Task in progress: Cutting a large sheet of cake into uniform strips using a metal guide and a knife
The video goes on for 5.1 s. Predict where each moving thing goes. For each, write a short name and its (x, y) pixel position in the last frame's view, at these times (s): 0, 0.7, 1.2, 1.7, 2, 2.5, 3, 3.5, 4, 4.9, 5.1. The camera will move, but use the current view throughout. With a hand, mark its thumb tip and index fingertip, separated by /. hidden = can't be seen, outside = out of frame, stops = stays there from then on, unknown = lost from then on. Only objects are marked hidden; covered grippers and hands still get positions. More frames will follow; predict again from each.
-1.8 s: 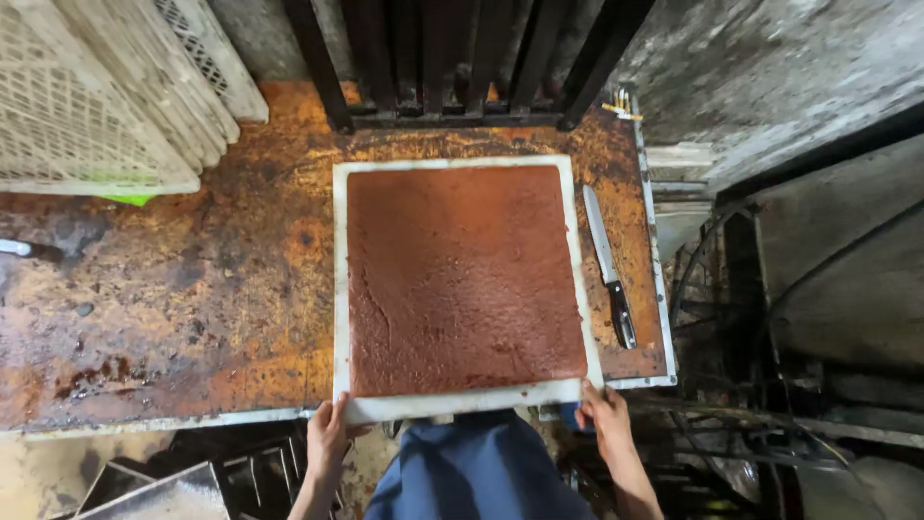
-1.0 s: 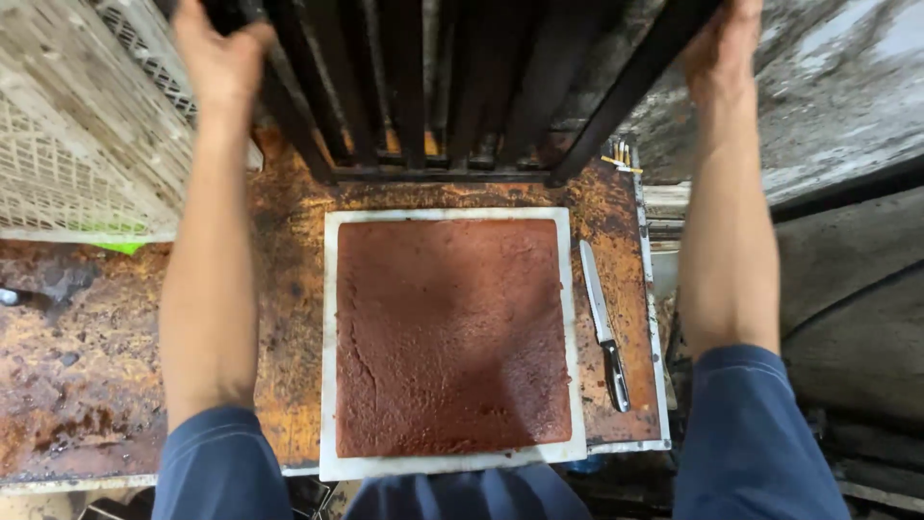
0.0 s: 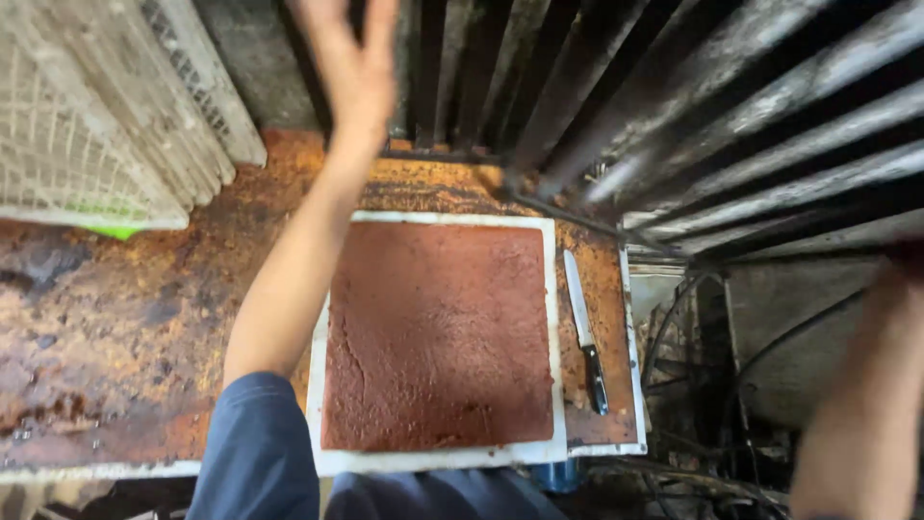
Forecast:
black slatted metal cutting guide: hidden (447, 327) (450, 310) (438, 309) (441, 310) (436, 310) (422, 321) stops
black slatted metal cutting guide: (448, 72) (443, 158) stops
black-handled serrated knife: (585, 335) (585, 335) (585, 335) (585, 335) (585, 335) (585, 335) (579, 339) (526, 321) (536, 306) (519, 304) (513, 315)
left hand: outside (330, 443)/(320, 418) (322, 449)/(301, 445) (323, 425)/(299, 413) (333, 328)/(310, 333) (318, 340)/(296, 314) (484, 459)/(489, 407) (490, 450)/(487, 408) stops

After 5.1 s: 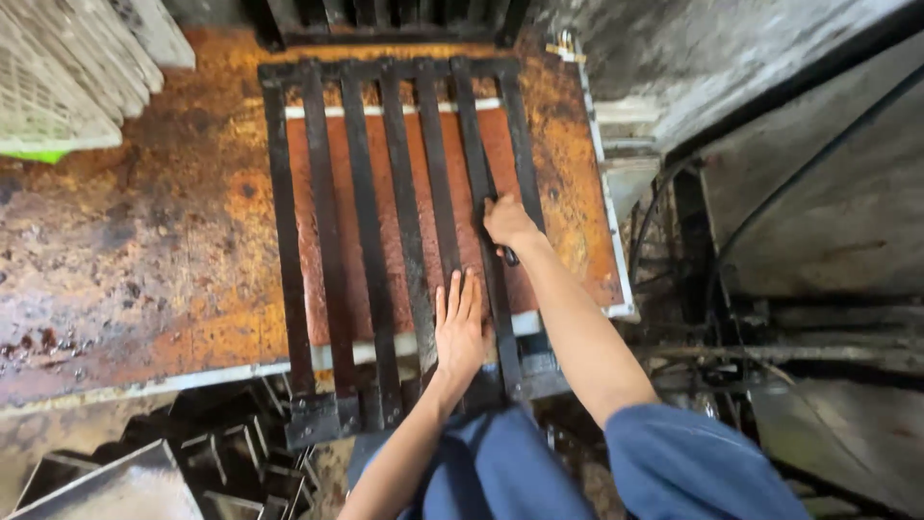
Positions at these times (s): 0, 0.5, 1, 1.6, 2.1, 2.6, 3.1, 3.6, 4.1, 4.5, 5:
black-handled serrated knife: (494, 202) (507, 277) (518, 324) (521, 350) (534, 407) (539, 284) (460, 184) (453, 185) (460, 211) (461, 233) (466, 278)
left hand: (487, 332)/(478, 285) (487, 324)/(478, 280) (486, 324)/(476, 282) (486, 325)/(476, 282) (485, 321)/(476, 280) (452, 344)/(446, 292) (443, 343)/(438, 296) (441, 345)/(438, 296) (445, 341)/(440, 292) (445, 339)/(441, 292) (444, 332)/(440, 290)
right hand: (485, 206)/(498, 211) (498, 251)/(509, 257) (493, 313)/(514, 311) (505, 349)/(518, 373) (527, 422)/(538, 438) (506, 290)/(518, 302) (452, 191)/(470, 210) (441, 192)/(457, 206) (442, 211)/(454, 223) (446, 230)/(457, 250) (450, 272)/(461, 292)

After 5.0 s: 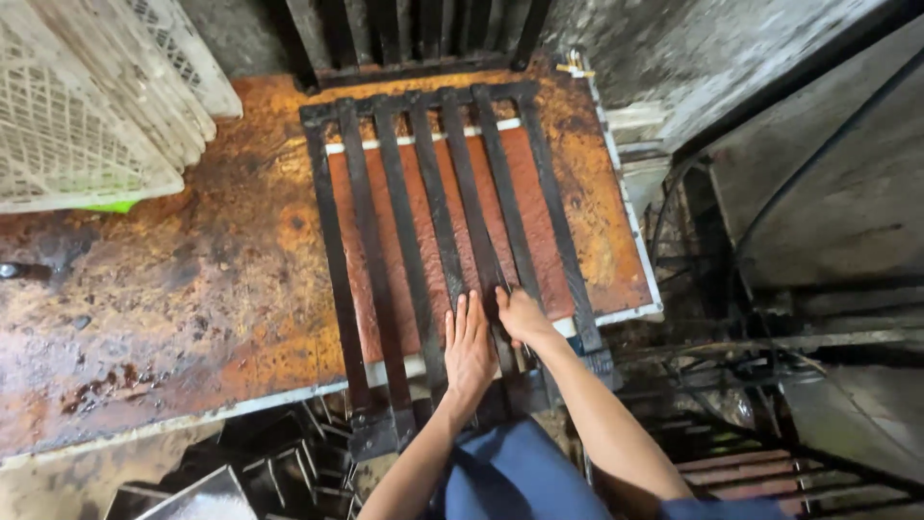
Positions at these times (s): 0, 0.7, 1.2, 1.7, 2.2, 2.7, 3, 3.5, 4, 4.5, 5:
black-handled serrated knife: (507, 289) (501, 255) (522, 343) (537, 412) (547, 433) (486, 276) (455, 213) (455, 218) (459, 237) (465, 259) (475, 290)
left hand: (489, 341)/(483, 302) (486, 346)/(482, 300) (486, 340)/(481, 300) (488, 342)/(481, 300) (487, 339)/(482, 299) (456, 352)/(446, 301) stops
right hand: (493, 284)/(502, 303) (486, 257)/(500, 274) (505, 340)/(516, 367) (527, 410)/(535, 440) (539, 437)/(547, 463) (480, 293)/(494, 290) (450, 225)/(470, 226) (444, 219)/(465, 228) (450, 239)/(471, 249) (452, 260)/(473, 273) (464, 291)/(483, 310)

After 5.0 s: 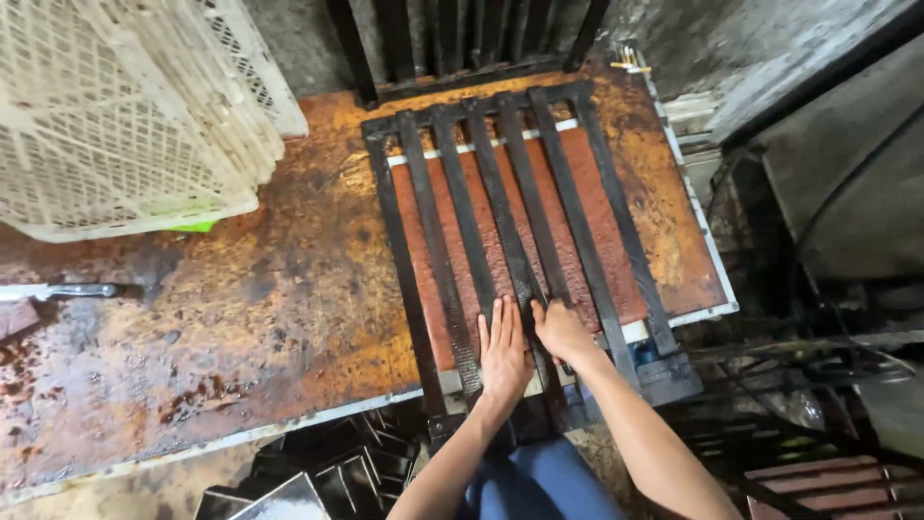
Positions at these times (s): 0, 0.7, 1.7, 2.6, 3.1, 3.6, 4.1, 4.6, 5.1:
black slatted metal cutting guide: (518, 260) (514, 257) (519, 261) (519, 276) (525, 281) (533, 274) (523, 265) (534, 274) (514, 253)
black-handled serrated knife: (543, 300) (538, 288) (582, 410) (588, 430) (611, 488) (710, 424) (763, 381) (739, 371) (639, 363)
left hand: (526, 362)/(518, 309) (524, 359)/(516, 309) (527, 357)/(518, 309) (529, 351)/(519, 306) (512, 363)/(500, 329) (444, 385)/(453, 398) (441, 378)/(441, 393) (437, 392)/(441, 408) (429, 382)/(428, 392)
right hand: (533, 302)/(551, 321) (522, 288)/(540, 309) (572, 429)/(583, 453) (573, 442)/(586, 469) (600, 500)/(606, 516) (696, 446)/(702, 458) (747, 401)/(758, 416) (730, 394)/(744, 407) (646, 391)/(654, 402)

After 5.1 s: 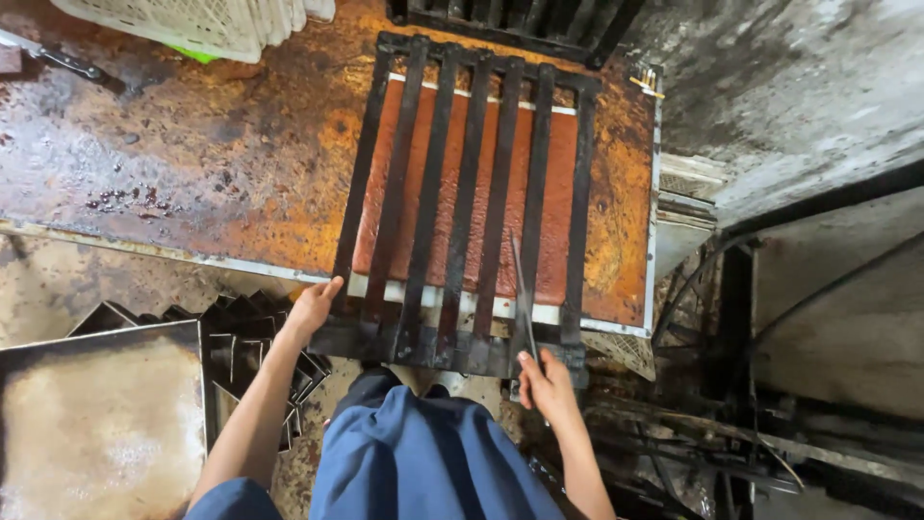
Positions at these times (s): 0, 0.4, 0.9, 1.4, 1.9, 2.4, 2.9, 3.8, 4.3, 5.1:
black slatted metal cutting guide: (466, 199) (453, 193) (450, 189) (449, 186) (444, 184) (446, 180) (455, 190) (453, 199) (454, 202) (458, 206)
black-handled serrated knife: (528, 329) (450, 201) (456, 155) (456, 158) (448, 149) (441, 160) (432, 202) (417, 221) (414, 205) (427, 214)
left hand: (341, 280)/(339, 296) (379, 284)/(385, 236) (398, 290)/(403, 244) (394, 290)/(403, 245) (390, 279)/(400, 240) (391, 285)/(401, 241) stops
right hand: (523, 355)/(527, 369) (439, 217)/(447, 212) (442, 157)/(463, 165) (445, 160)/(465, 176) (437, 151)/(450, 172) (433, 161)/(445, 185) (418, 190)/(435, 213) (405, 235)/(420, 201) (391, 221)/(411, 183) (413, 229)/(427, 198)

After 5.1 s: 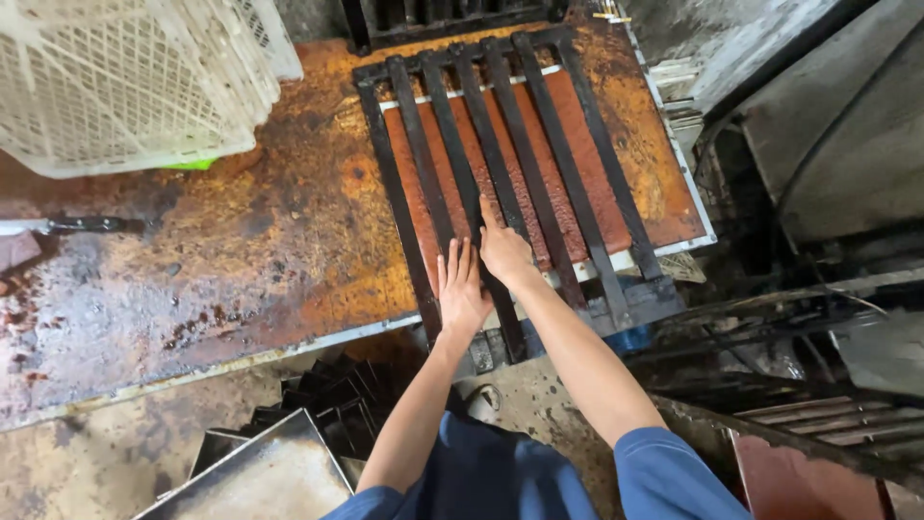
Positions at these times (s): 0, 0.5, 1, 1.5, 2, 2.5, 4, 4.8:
black-handled serrated knife: (488, 214) (482, 201) (505, 259) (517, 313) (503, 272) (511, 295) (434, 146) (424, 147)
left hand: (482, 296)/(475, 248) (482, 297)/(475, 248) (483, 294)/(475, 248) (483, 292)/(474, 249) (480, 295)/(474, 249) (483, 292)/(474, 249) (454, 309)/(436, 252) (452, 308)/(436, 255)
right hand: (483, 233)/(481, 199) (477, 215)/(475, 182) (487, 274)/(486, 235) (507, 335)/(507, 289) (490, 288)/(489, 246) (496, 310)/(496, 269) (432, 171)/(433, 141) (410, 157)/(413, 125)

